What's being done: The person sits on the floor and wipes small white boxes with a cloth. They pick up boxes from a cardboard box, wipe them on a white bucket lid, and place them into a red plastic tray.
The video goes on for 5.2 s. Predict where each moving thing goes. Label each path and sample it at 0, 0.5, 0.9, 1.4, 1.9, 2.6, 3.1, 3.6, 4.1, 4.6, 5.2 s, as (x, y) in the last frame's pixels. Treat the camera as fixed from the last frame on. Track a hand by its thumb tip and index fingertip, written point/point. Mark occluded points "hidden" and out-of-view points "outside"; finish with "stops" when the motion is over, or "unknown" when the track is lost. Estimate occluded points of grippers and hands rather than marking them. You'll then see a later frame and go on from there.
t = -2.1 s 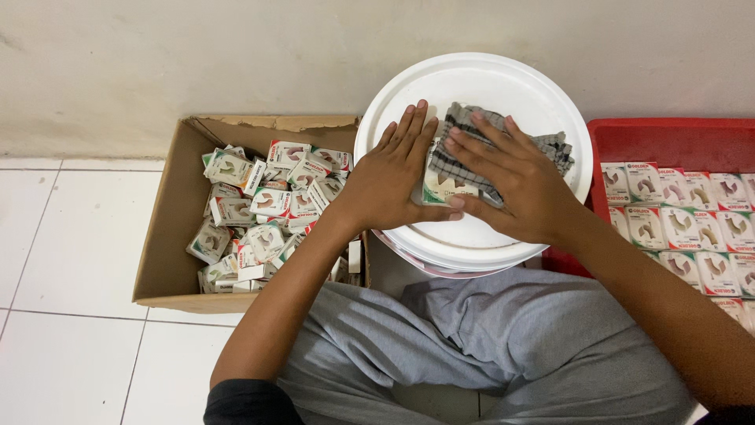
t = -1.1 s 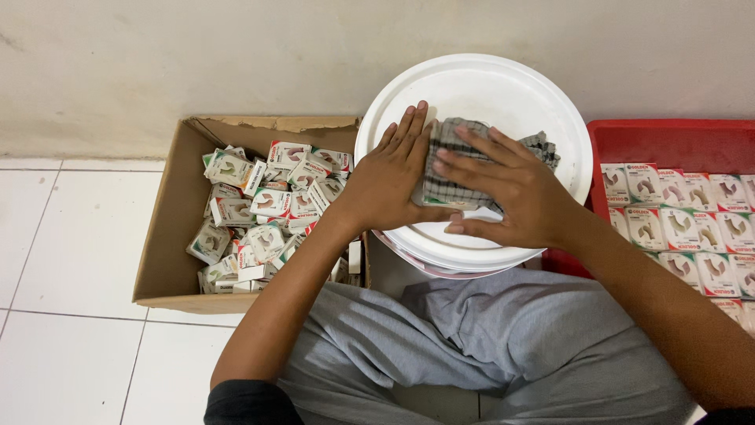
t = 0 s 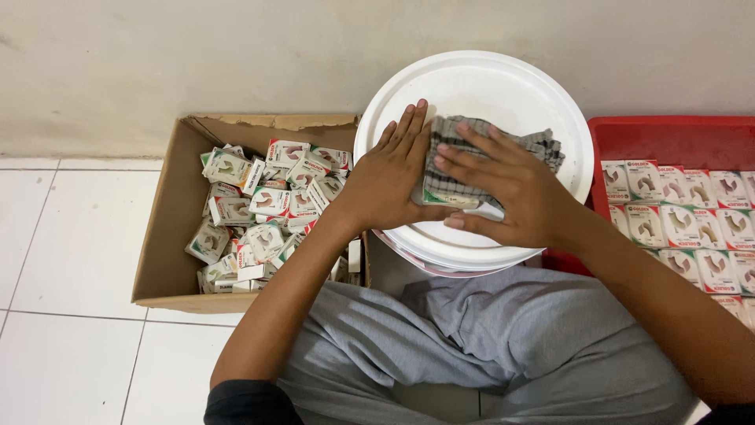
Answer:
grey checked cloth: (486, 157) (495, 148) (482, 166) (485, 161) (495, 148) (495, 148) (488, 153) (479, 171) (518, 133) (527, 131) (527, 131)
small white cable clip box: (448, 184) (450, 179) (450, 181) (450, 184) (450, 179) (451, 178) (449, 181) (450, 177) (451, 172) (450, 168) (558, 164)
left hand: (454, 210)/(431, 120) (460, 217)/(434, 119) (447, 215)/(435, 120) (455, 213)/(431, 116) (460, 217)/(435, 118) (459, 216)/(434, 115) (458, 214)/(434, 117) (435, 211)/(435, 119) (458, 217)/(432, 116) (459, 210)/(419, 112) (541, 215)/(506, 114)
right hand: (451, 223)/(437, 162) (454, 200)/(449, 138) (452, 220)/(435, 181) (448, 227)/(435, 168) (451, 201)/(450, 137) (452, 202)/(450, 136) (448, 213)/(441, 150) (451, 234)/(430, 187) (478, 187)/(488, 114) (460, 214)/(479, 128) (567, 217)/(594, 115)

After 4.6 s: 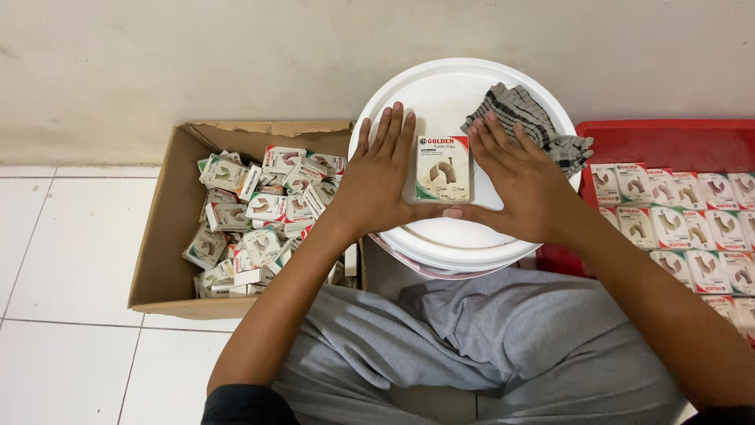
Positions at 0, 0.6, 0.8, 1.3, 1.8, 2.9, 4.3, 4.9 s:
small white cable clip box: (442, 169) (535, 162) (637, 160) outside outside (678, 191) (672, 188) (672, 188)
left hand: (452, 210)/(411, 114) (531, 214)/(495, 116) (626, 215)/(594, 110) outside/(729, 133) (754, 212)/(718, 149) (663, 218)/(652, 176) (701, 222)/(753, 159) (407, 256)/(426, 160)
right hand: (453, 214)/(470, 130) (556, 215)/(579, 116) (659, 221)/(691, 119) outside outside (698, 205)/(698, 182) (743, 228)/outside (402, 256)/(418, 201)

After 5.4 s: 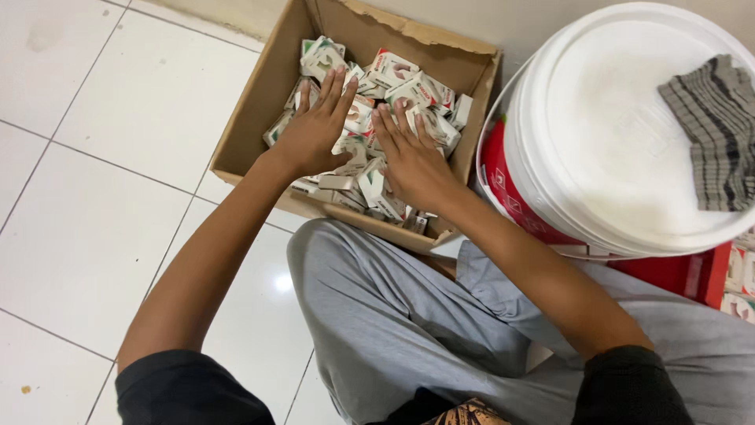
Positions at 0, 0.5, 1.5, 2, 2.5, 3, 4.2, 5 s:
small white cable clip box: (360, 114) (360, 114) (369, 106) (371, 107) (366, 107) (443, 64) outside outside
left hand: (353, 154)/(354, 81) (385, 153)/(378, 92) (380, 162)/(355, 98) (382, 149)/(363, 104) (375, 149)/(352, 98) (412, 124)/(400, 17) (636, 188)/(659, 80) (638, 188)/(663, 64)
right hand: (384, 166)/(375, 115) (427, 197)/(392, 122) (383, 145)/(396, 92) (395, 143)/(400, 117) (380, 140)/(390, 103) (433, 115)/(468, 42) (736, 128)/(732, 108) (685, 138)/(687, 96)

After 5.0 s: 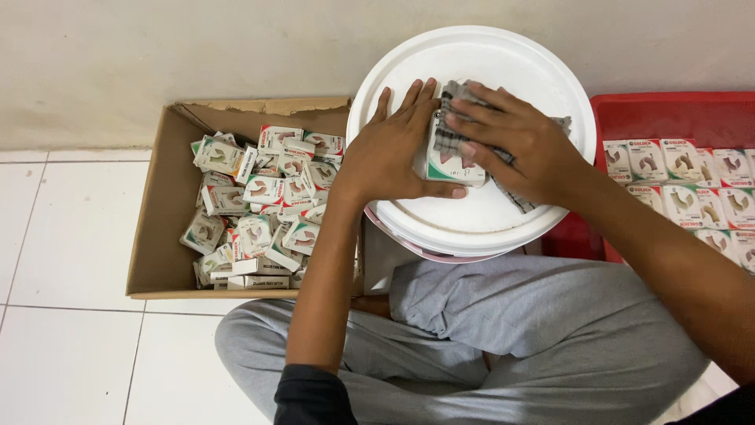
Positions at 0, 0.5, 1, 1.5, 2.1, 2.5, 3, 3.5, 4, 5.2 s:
grey checked cloth: (498, 136) (495, 134) (494, 135) (476, 140) (488, 138) (536, 102) (543, 100) (543, 100) (543, 100) (521, 103)
small white cable clip box: (455, 151) (454, 150) (454, 155) (442, 159) (446, 156) (459, 151) (458, 150) (471, 144) (474, 157) (451, 162)
left hand: (463, 199)/(437, 89) (464, 199)/(437, 85) (465, 200)/(438, 95) (465, 200)/(439, 95) (463, 203)/(439, 97) (459, 206)/(443, 100) (454, 199)/(446, 103) (474, 167)/(462, 102) (461, 154)/(436, 173) (450, 211)/(444, 121)
right hand: (467, 150)/(450, 118) (464, 144)/(449, 112) (471, 148)/(453, 112) (464, 215)/(439, 148) (478, 166)/(448, 141) (506, 145)/(490, 101) (480, 196)/(478, 103) (487, 189)/(497, 111) (504, 154)/(525, 194) (508, 131)/(508, 102)

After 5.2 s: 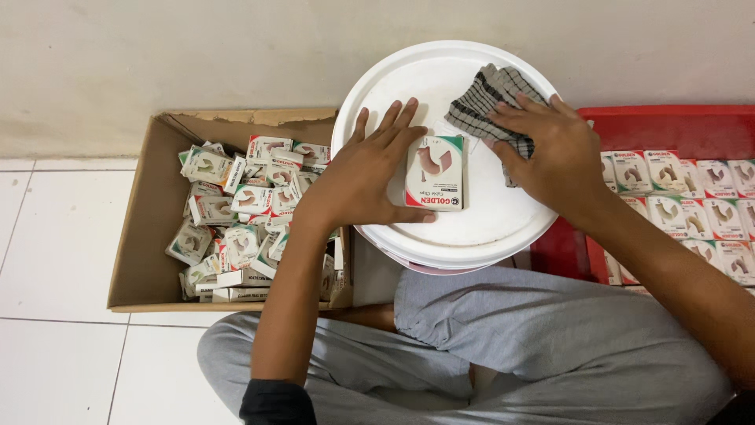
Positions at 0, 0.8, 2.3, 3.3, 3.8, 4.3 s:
grey checked cloth: (501, 114) (469, 163) (470, 153) (469, 161) (465, 166) (461, 168)
left hand: (434, 222)/(427, 132) (456, 215)/(430, 113) (455, 219)/(430, 112) (456, 223)/(433, 111) (425, 199)/(433, 114) (448, 206)/(427, 115)
right hand: (491, 142)/(491, 113) (455, 183)/(433, 157) (453, 188)/(440, 131) (452, 211)/(434, 166) (452, 213)/(431, 189) (458, 206)/(428, 189)

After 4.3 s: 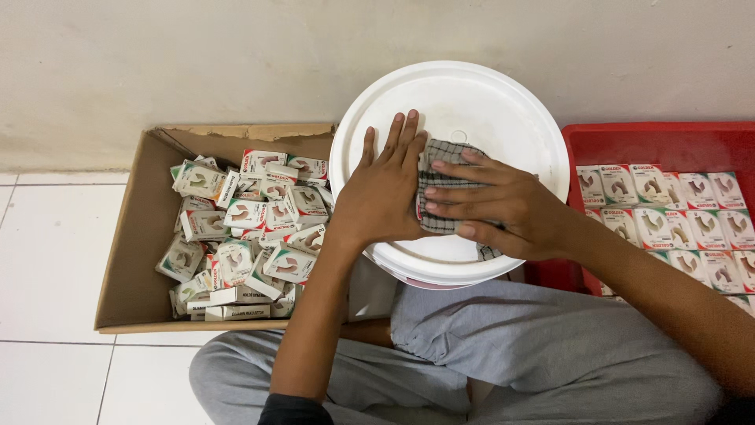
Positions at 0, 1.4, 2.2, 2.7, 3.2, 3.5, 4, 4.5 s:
grey checked cloth: (462, 191) (470, 176) (473, 172) (475, 171) (468, 183) (477, 166) (476, 174) (467, 186)
left hand: (446, 225)/(424, 136) (463, 232)/(430, 128) (464, 236)/(428, 126) (464, 237)/(429, 122) (459, 229)/(429, 132) (461, 230)/(429, 126) (460, 232)/(430, 127) (455, 229)/(428, 125)
right hand: (458, 227)/(428, 210) (456, 200)/(436, 162) (453, 207)/(438, 159) (455, 200)/(439, 155) (451, 226)/(432, 196) (455, 199)/(442, 151) (457, 202)/(436, 163) (455, 227)/(429, 201)

